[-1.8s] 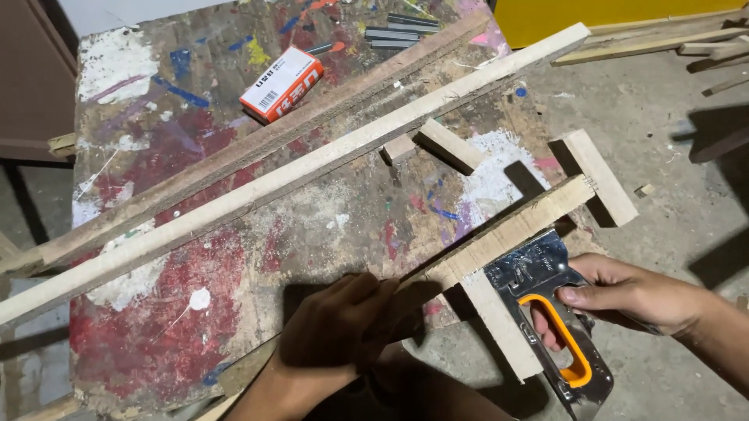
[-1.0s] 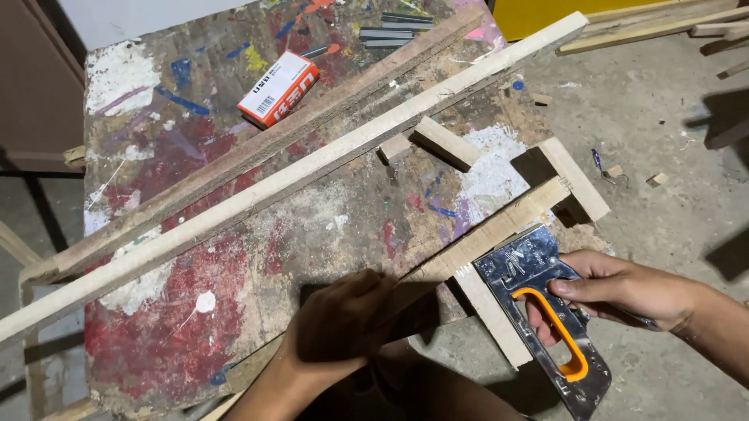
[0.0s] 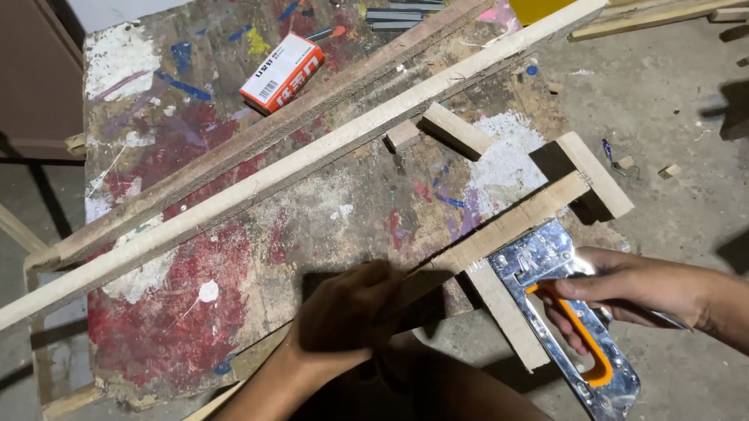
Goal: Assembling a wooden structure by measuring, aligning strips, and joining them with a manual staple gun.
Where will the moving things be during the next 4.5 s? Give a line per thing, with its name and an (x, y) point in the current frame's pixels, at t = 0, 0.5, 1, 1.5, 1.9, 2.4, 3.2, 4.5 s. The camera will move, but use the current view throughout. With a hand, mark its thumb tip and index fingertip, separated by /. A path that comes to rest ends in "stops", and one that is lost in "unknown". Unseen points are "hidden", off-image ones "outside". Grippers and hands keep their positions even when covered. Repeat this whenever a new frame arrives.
staple gun with orange grip: (562, 316) (576, 325) (582, 326) (604, 337) (620, 318) (619, 333) (596, 325) (586, 320)
wooden strip with attached crosspieces: (439, 269) (434, 283) (436, 286) (450, 282) (448, 274) (455, 285) (450, 293) (450, 283)
left hand: (405, 312)/(411, 286) (391, 319)/(399, 296) (397, 321)/(401, 302) (414, 318)/(416, 294) (394, 317)/(410, 278) (409, 320)/(415, 289) (396, 329)/(406, 290) (390, 323)/(400, 285)
right hand: (555, 284)/(551, 310) (563, 291)/(585, 341) (584, 278)/(549, 300) (656, 273)/(627, 317) (703, 378)/(600, 334) (665, 370)/(591, 335) (642, 356)/(583, 333) (633, 325)/(577, 335)

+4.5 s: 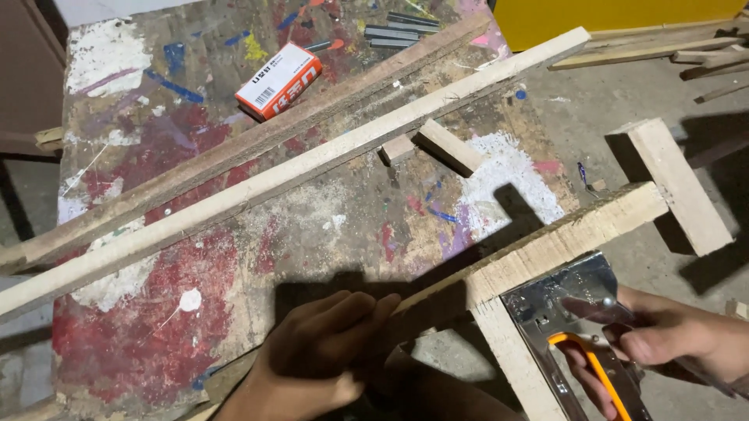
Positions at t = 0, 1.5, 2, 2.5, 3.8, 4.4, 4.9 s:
staple gun with orange grip: (579, 339) hidden hidden outside outside hidden outside
wooden strip with attached crosspieces: (451, 297) (461, 291) (407, 271) (354, 238) (328, 226) stops
left hand: (389, 336)/(403, 297) (389, 366)/(405, 301) (363, 349)/(375, 293) (378, 233)/(389, 219) unknown

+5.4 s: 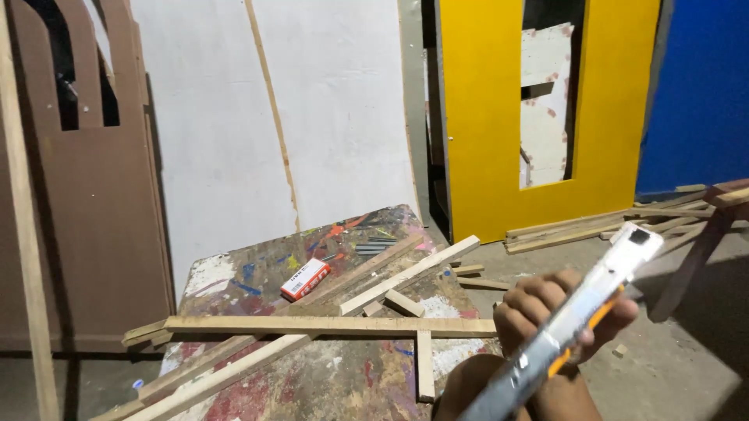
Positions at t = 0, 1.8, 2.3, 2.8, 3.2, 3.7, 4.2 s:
staple gun with orange grip: (568, 327) (529, 310) (548, 333) (489, 314) (445, 311) (439, 304) (456, 309)
right hand: (628, 310)/(593, 310) (547, 312)/(523, 317) (578, 341)/(547, 337) (523, 306)/(493, 313) (480, 289)/(457, 304) (474, 282)/(452, 293) (488, 287)/(464, 300)

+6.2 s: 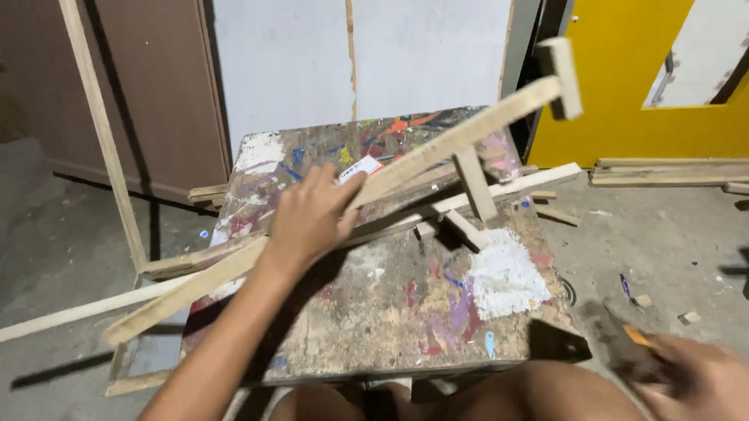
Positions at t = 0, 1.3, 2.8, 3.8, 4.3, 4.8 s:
staple gun with orange grip: (638, 351) (294, 279) stops
wooden strip with attached crosspieces: (339, 201) (327, 199) (496, 286) (519, 283) stops
small wooden cube: (425, 230) hidden hidden (430, 260) (378, 289) (348, 298)
left hand: (354, 197)/(363, 173) (342, 206)/(339, 171) (516, 290)/(512, 264) (466, 294)/(463, 258) (434, 313)/(432, 281) (403, 308)/(417, 282)
right hand: (623, 373)/(617, 336) (411, 242)/(406, 218) unknown

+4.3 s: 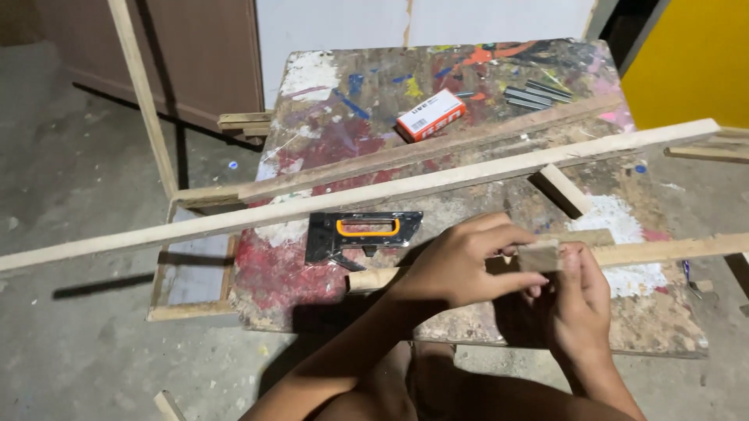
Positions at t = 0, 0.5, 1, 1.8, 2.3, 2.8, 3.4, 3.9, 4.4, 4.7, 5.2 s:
wooden strip with attached crosspieces: (591, 256) (591, 256) (579, 260) (600, 271) (594, 254) (600, 246) (600, 245) (639, 245) (568, 160) (549, 158) (542, 173)
small wooden cube: (538, 256) (523, 262) (366, 264) (381, 288) (411, 280) (419, 275) (419, 274) (425, 298) (420, 291) (413, 288) (420, 303)
left hand: (534, 280)/(534, 244) (493, 271)/(520, 244) (372, 278)/(371, 240) (387, 314)/(386, 283) (419, 298)/(413, 278) (424, 291)/(419, 269) (423, 291)/(419, 272) (431, 318)/(425, 307) (420, 307)/(419, 312) (422, 301)/(404, 311) (438, 329)/(400, 325)
right hand: (566, 259)/(549, 257) (530, 264)/(516, 250) (511, 295)/(513, 248) (556, 290)/(554, 252) (552, 280)/(548, 250) (550, 277)/(550, 249) (550, 274)/(550, 247) (545, 246)/(561, 254) (495, 201)/(490, 174) (495, 159)/(502, 133) (458, 309)/(452, 272)

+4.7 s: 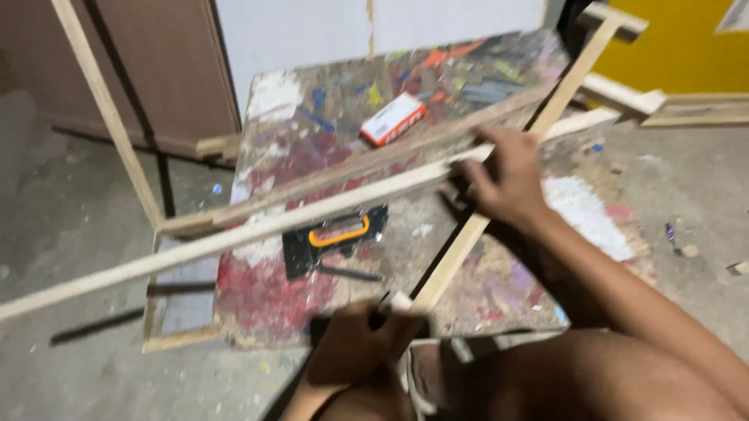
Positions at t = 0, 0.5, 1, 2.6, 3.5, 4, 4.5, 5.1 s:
wooden strip with attached crosspieces: (523, 154) (511, 173) (528, 152) (525, 175) (555, 183) (508, 216) (525, 201) (530, 197)
small wooden cube: (399, 304) (407, 319) (413, 308) (375, 320) (421, 300) (398, 303) (398, 303) (413, 285)
short wooden block: (537, 185) (537, 185) (541, 179) (412, 236) stops
long pale wooden strip: (322, 210) (322, 210) (322, 210) (324, 227) (258, 216) stops
long brown wooden strip: (386, 158) (386, 158) (386, 158) (382, 172) (355, 134) stops
left hand: (408, 318)/(392, 328) (427, 345)/(390, 343) (428, 338)/(405, 328) (391, 342)/(367, 326) (425, 343)/(404, 319) (405, 328)/(378, 298) (392, 316)/(390, 298) (428, 315)/(404, 276)
right hand: (467, 164)/(470, 137) (446, 322)/(437, 283) (534, 197)/(562, 179) (458, 197)/(427, 158) (499, 243)/(485, 212) (424, 321)/(400, 288) (439, 311)/(434, 289) (449, 295)/(437, 262)

